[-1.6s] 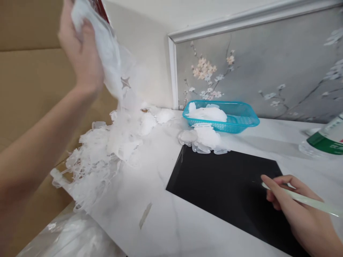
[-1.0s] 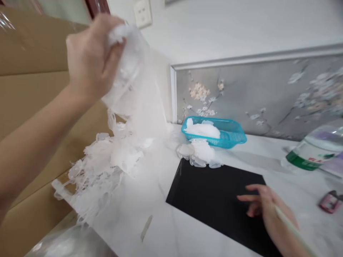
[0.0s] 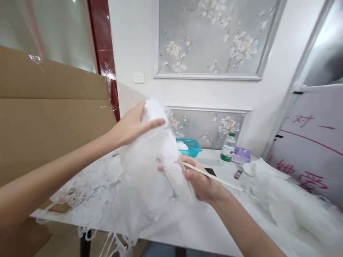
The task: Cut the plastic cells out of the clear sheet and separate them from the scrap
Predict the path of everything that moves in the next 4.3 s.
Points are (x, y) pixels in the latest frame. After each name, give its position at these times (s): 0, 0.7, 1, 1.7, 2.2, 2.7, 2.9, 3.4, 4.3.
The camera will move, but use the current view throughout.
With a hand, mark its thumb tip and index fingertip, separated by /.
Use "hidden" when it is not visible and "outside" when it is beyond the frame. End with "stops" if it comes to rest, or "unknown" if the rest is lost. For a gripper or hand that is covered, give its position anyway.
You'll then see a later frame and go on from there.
clear plastic sheet of cells: (151, 168) (184, 195) (195, 150) (190, 224) (190, 226) (190, 227) (191, 221) (193, 236) (188, 197)
pale green craft knife: (210, 176) (290, 214) (249, 146) (232, 212) (218, 193) (242, 212) (269, 213) (301, 215) (196, 187)
left hand: (161, 117)/(149, 115) (148, 160)/(146, 165) (164, 134)/(164, 132) (153, 186)/(157, 184) (160, 191)/(160, 185) (160, 194)/(157, 194) (156, 191)/(153, 191) (149, 176)/(146, 179) (176, 199)/(175, 184)
right hand: (182, 171)/(166, 163) (233, 199)/(238, 199) (238, 141)/(240, 145) (225, 200)/(222, 193) (219, 190)/(220, 190) (228, 200)/(235, 201) (243, 198)/(255, 196) (261, 185)/(278, 187) (192, 179)/(192, 176)

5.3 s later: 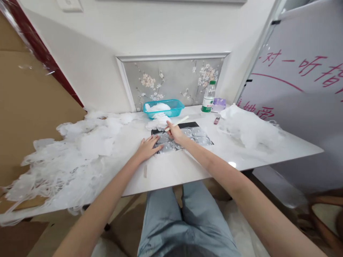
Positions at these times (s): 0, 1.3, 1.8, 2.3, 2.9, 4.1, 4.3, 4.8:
clear plastic sheet of cells: (180, 141) (176, 134) stops
pale green craft knife: (176, 124) (176, 130) (176, 135) (178, 130) (179, 122) (178, 128) stops
left hand: (163, 146)/(161, 138) (157, 144)/(158, 144) (157, 145)/(160, 143) (158, 144)/(160, 144) (159, 147)/(163, 142) (160, 149)/(164, 144) stops
right hand: (165, 120)/(166, 130) (160, 138)/(165, 138) (160, 138)/(164, 141) (163, 139)/(168, 139) (164, 125)/(169, 128) (169, 134)/(174, 133) stops

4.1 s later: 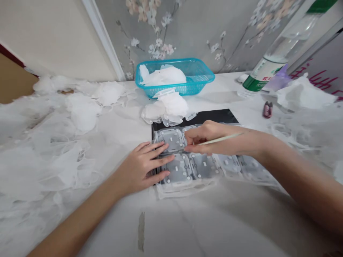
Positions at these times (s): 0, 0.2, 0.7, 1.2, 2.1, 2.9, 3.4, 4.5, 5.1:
pale green craft knife: (213, 141) (218, 137) (215, 138) (206, 138) (212, 137) (211, 127) (211, 129) stops
left hand: (167, 172)/(175, 158) (167, 172)/(175, 158) (168, 177)/(179, 158) (168, 178)/(179, 159) (168, 178)/(179, 159) (169, 178)/(179, 160) (168, 178)/(180, 162) stops
right hand: (189, 150)/(203, 151) (189, 150)/(200, 150) (186, 150)/(196, 150) (179, 149)/(190, 150) (187, 150)/(197, 149) (189, 142)/(194, 144) (187, 140)/(193, 144) (190, 146)/(195, 146) (190, 145)/(196, 145)

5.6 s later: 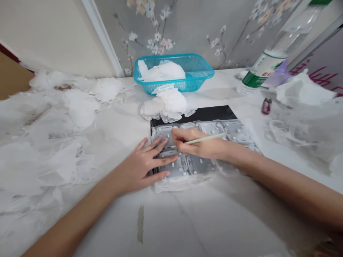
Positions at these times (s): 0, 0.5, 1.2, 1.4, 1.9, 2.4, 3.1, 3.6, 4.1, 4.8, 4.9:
pale green craft knife: (199, 140) (204, 127) (221, 114) (221, 112) (222, 119) (221, 132) (211, 118) (233, 119) (224, 126) (227, 122) (229, 120)
left hand: (167, 173)/(178, 158) (167, 172)/(177, 157) (198, 150)/(196, 133) (192, 154)/(194, 135) (187, 157)/(189, 134) (188, 157)/(187, 137) unknown
right hand: (179, 145)/(185, 145) (182, 130)/(185, 134) (210, 96)/(216, 115) (203, 105)/(216, 118) (192, 132)/(206, 134) (190, 136)/(203, 141) (196, 134)/(208, 133) (203, 134)/(217, 134) (191, 137)/(205, 140) (199, 137)/(212, 136) (199, 136)/(212, 136)

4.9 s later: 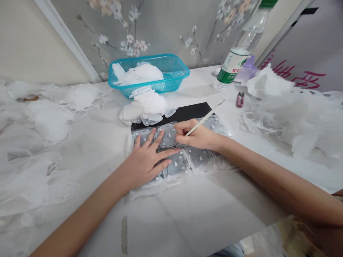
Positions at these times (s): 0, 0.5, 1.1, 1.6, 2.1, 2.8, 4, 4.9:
pale green craft knife: (203, 120) (206, 122) (226, 116) (228, 121) (228, 125) (228, 122) (236, 119) (235, 116)
left hand: (168, 161)/(178, 150) (168, 161)/(178, 149) (164, 156)/(167, 151) (191, 160)/(196, 145) (191, 161)/(197, 147) stops
right hand: (178, 138)/(189, 137) (182, 138)/(194, 136) (203, 121)/(217, 123) (200, 130)/(213, 132) (196, 132)/(210, 136) (203, 134)/(213, 134) (205, 133)/(217, 132) (208, 133)/(220, 131)

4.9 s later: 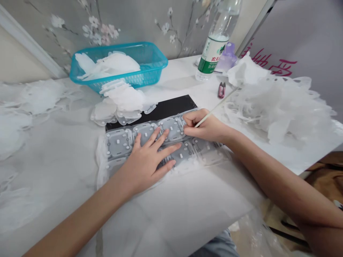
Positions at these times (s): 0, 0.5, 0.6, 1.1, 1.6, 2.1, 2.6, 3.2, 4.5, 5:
clear plastic sheet of cells: (160, 143) (160, 143) (160, 143) (160, 143) (160, 143) (144, 147) (142, 147) (143, 147) (142, 146) (136, 141)
pale green craft knife: (213, 110) (217, 112) (217, 113) (215, 111) (220, 106) (219, 103) (209, 118) (217, 102) (229, 109) (210, 116)
right hand: (188, 130)/(200, 127) (189, 129)/(200, 127) (188, 130)/(198, 128) (187, 129)/(199, 127) (189, 125)/(202, 124) (190, 125)/(203, 124) (184, 127)/(195, 128) (194, 123)/(205, 121) (194, 121)/(207, 121) (183, 139)/(197, 136)

